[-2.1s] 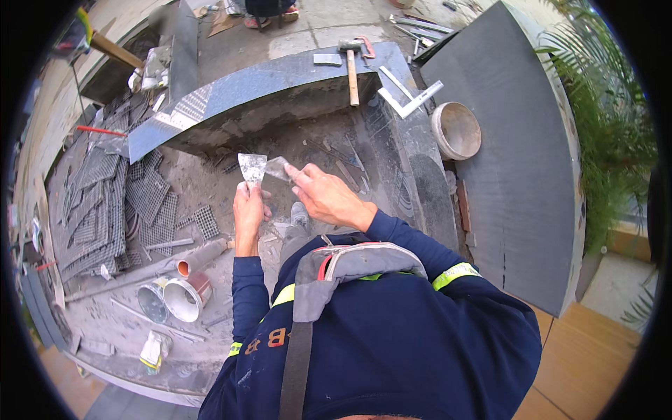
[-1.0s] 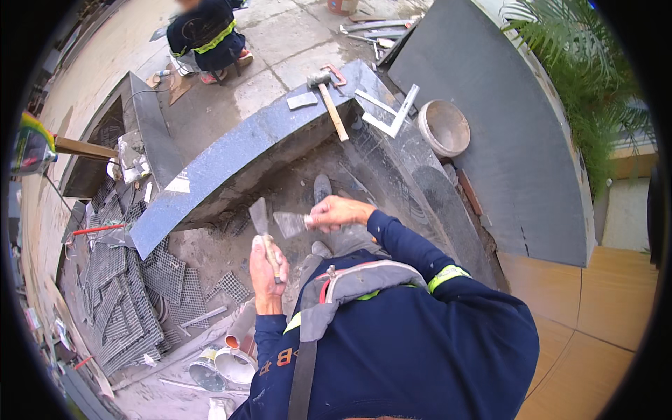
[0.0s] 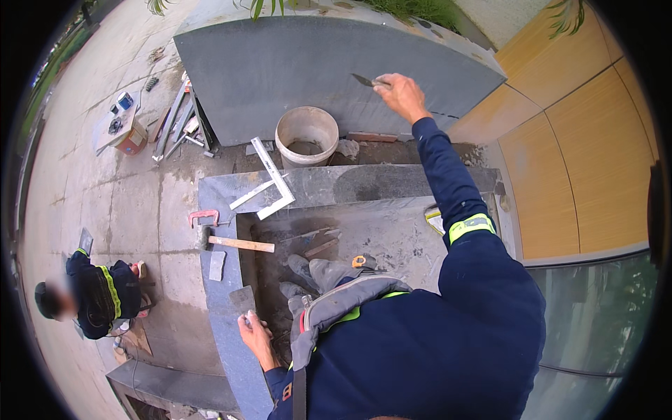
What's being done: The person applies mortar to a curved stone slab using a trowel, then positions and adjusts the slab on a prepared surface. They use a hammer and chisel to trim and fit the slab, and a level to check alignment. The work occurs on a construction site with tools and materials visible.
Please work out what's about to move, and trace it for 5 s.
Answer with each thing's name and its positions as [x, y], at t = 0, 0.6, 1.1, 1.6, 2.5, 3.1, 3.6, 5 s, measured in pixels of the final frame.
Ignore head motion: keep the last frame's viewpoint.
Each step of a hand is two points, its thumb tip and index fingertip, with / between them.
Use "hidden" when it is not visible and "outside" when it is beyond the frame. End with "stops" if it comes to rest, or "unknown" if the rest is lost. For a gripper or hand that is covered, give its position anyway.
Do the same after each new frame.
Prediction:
wide putty knife: [245, 306] [272, 266] [287, 250] [309, 146] [279, 346] [218, 410] outside [51, 185]
narrow putty knife: [369, 82] [403, 25] [391, 25] [361, 27] [250, 239] [263, 290] [234, 270] [154, 162]
left hand: [250, 312]/[253, 317] [278, 273]/[284, 284] [295, 257]/[298, 270] [306, 161]/[315, 167] [285, 363]/[294, 362] [228, 404]/[232, 406] outside [49, 193]/[53, 200]
right hand: [378, 88]/[380, 83] [414, 27]/[413, 25] [401, 24]/[401, 21] [383, 37]/[374, 31] [275, 229]/[259, 224] [278, 297]/[283, 294] [242, 278]/[250, 277] [149, 165]/[157, 160]

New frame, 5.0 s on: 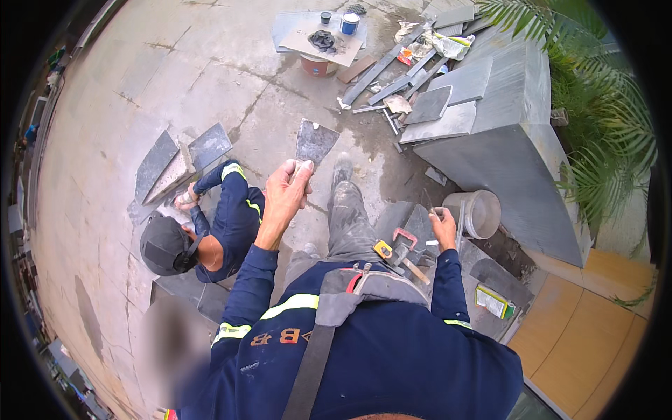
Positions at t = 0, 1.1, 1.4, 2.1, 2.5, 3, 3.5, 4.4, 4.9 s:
wide putty knife: [312, 149] [304, 71] [304, 73] [297, 40] [292, 30] [249, 72] [242, 114] [251, 133] [282, 80]
narrow putty knife: [436, 212] [337, 49] [338, 51] [322, 26] [305, 12] [290, 5] [228, 78] [203, 57] [328, 54]
left hand: [309, 165]/[308, 177] [309, 72]/[312, 76] [308, 73]/[312, 78] [299, 44]/[301, 50] [295, 38]/[296, 46] [269, 84]/[270, 90] [263, 113]/[246, 121] [275, 138]/[289, 141] [287, 84]/[293, 88]
right hand: [432, 212]/[434, 208] [341, 51]/[343, 49] [341, 54]/[343, 52] [333, 24]/[327, 28] [324, 11]/[312, 7] [315, 11]/[303, 11] [265, 64]/[251, 71] [227, 27]/[204, 29] [335, 55]/[337, 53]

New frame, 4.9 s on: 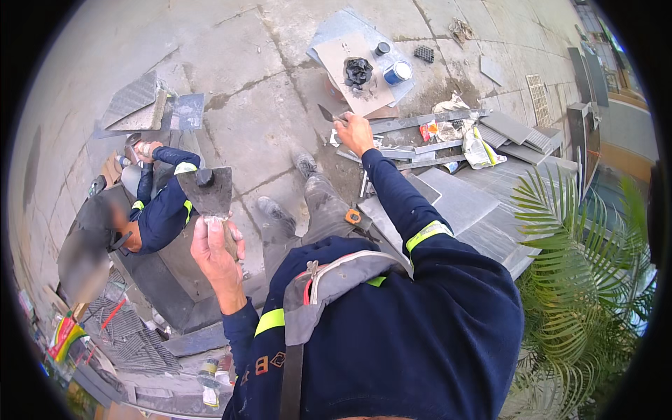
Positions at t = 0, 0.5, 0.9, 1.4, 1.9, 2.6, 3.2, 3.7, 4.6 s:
wide putty knife: [211, 202] [244, 172] [237, 168] [238, 164] [195, 267] [278, 383] [269, 416] outside [192, 414]
narrow putty knife: [331, 115] [354, 90] [351, 90] [308, 87] [178, 220] [200, 341] [184, 361] [160, 364] [184, 378]
left hand: [208, 222]/[220, 214] [244, 180]/[249, 184] [238, 176]/[244, 179] [236, 173]/[246, 179] [209, 282]/[223, 281] [280, 379]/[280, 374] [266, 414]/[266, 410] outside/[237, 418] [198, 414]/[195, 411]
right hand: [335, 123]/[340, 119] [353, 95]/[358, 96] [350, 95]/[354, 96] [322, 89]/[320, 85] [191, 202]/[172, 212] [200, 337]/[202, 332] [184, 360]/[183, 355] [160, 364]/[160, 359] [187, 380]/[190, 375]

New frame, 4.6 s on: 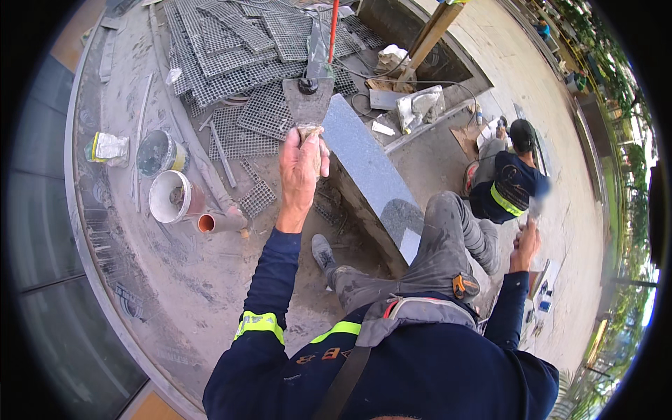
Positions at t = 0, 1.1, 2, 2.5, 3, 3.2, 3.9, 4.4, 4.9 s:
wide putty knife: [309, 111] [379, 351] [369, 310] [369, 305] [363, 309] [365, 309] [360, 312] [407, 310] [370, 315]
narrow putty knife: [533, 213] [400, 384] [395, 370] [379, 356] [367, 356] [371, 357] [384, 359] [387, 344] [378, 376]
left hand: [314, 139]/[324, 133] [357, 353]/[356, 354] [343, 310]/[362, 296] [343, 305]/[359, 296] [340, 305]/[355, 298] [341, 305]/[356, 298] [343, 302]/[352, 303] [373, 319]/[393, 303] [348, 302]/[356, 305]
right hand: [532, 216]/[525, 221] [398, 396]/[412, 394] [368, 393]/[389, 388] [353, 383]/[372, 376] [347, 384]/[364, 373] [351, 385]/[369, 375] [358, 377]/[380, 376] [356, 364]/[371, 353] [355, 397]/[377, 398]

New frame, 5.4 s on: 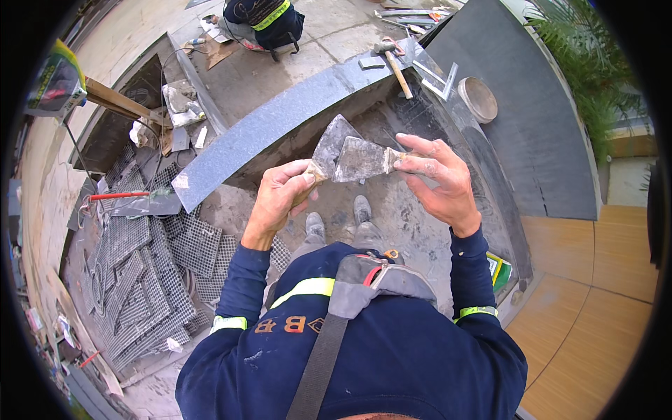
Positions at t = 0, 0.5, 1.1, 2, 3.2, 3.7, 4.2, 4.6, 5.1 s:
wide putty knife: [330, 154] [325, 163] [320, 147] [318, 144] [335, 155] [325, 146] [316, 139] [301, 140] [295, 142]
narrow putty knife: [371, 160] [393, 126] [363, 118] [359, 114] [360, 118] [381, 112] [356, 115] [340, 119] [334, 126]
left hand: [308, 177]/[323, 169] [301, 184]/[313, 168] [307, 170]/[311, 155] [305, 162]/[310, 147] [331, 169]/[326, 148] [301, 170]/[314, 152] [305, 163]/[308, 150] [293, 165]/[299, 152] [286, 165]/[289, 150]
right hand: [408, 175]/[398, 159] [430, 149]/[418, 130] [407, 140]/[388, 121] [399, 132]/[382, 116] [382, 151]/[373, 133] [418, 134]/[405, 115] [403, 135]/[380, 121] [391, 137]/[366, 122] [381, 140]/[356, 123]

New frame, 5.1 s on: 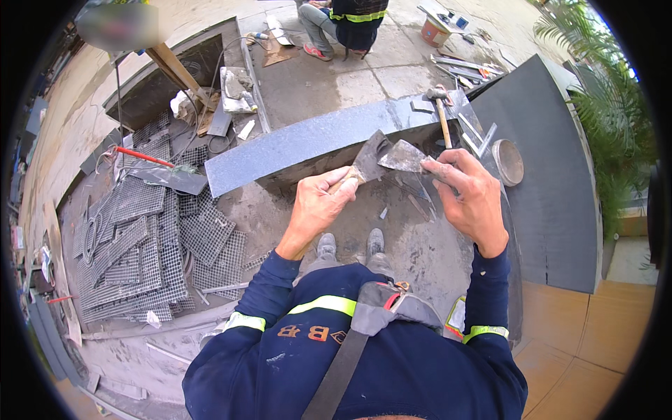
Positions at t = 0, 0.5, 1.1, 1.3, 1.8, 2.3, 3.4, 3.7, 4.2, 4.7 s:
wide putty knife: [366, 163] [371, 171] [363, 176] [363, 176] [367, 141] [397, 165] [375, 168] [371, 175] [372, 179] [362, 136]
narrow putty knife: [411, 160] [414, 155] [405, 161] [411, 166] [454, 150] [429, 162] [429, 162] [426, 165] [423, 169] [427, 166]
left hand: [354, 181]/[357, 168] [358, 189]/[360, 176] [352, 193]/[355, 179] [347, 192]/[352, 182] [356, 170]/[359, 157] [390, 187]/[390, 165] [361, 185]/[362, 168] [356, 194]/[358, 178] [355, 198]/[360, 185] [367, 172]/[359, 149]
right hand: [445, 183]/[431, 163] [448, 181]/[436, 161] [441, 182]/[426, 162] [444, 188]/[432, 168] [457, 185]/[458, 164] [438, 196]/[434, 177] [466, 186]/[452, 170] [462, 190]/[449, 174] [456, 198]/[447, 175] [439, 204]/[433, 181]

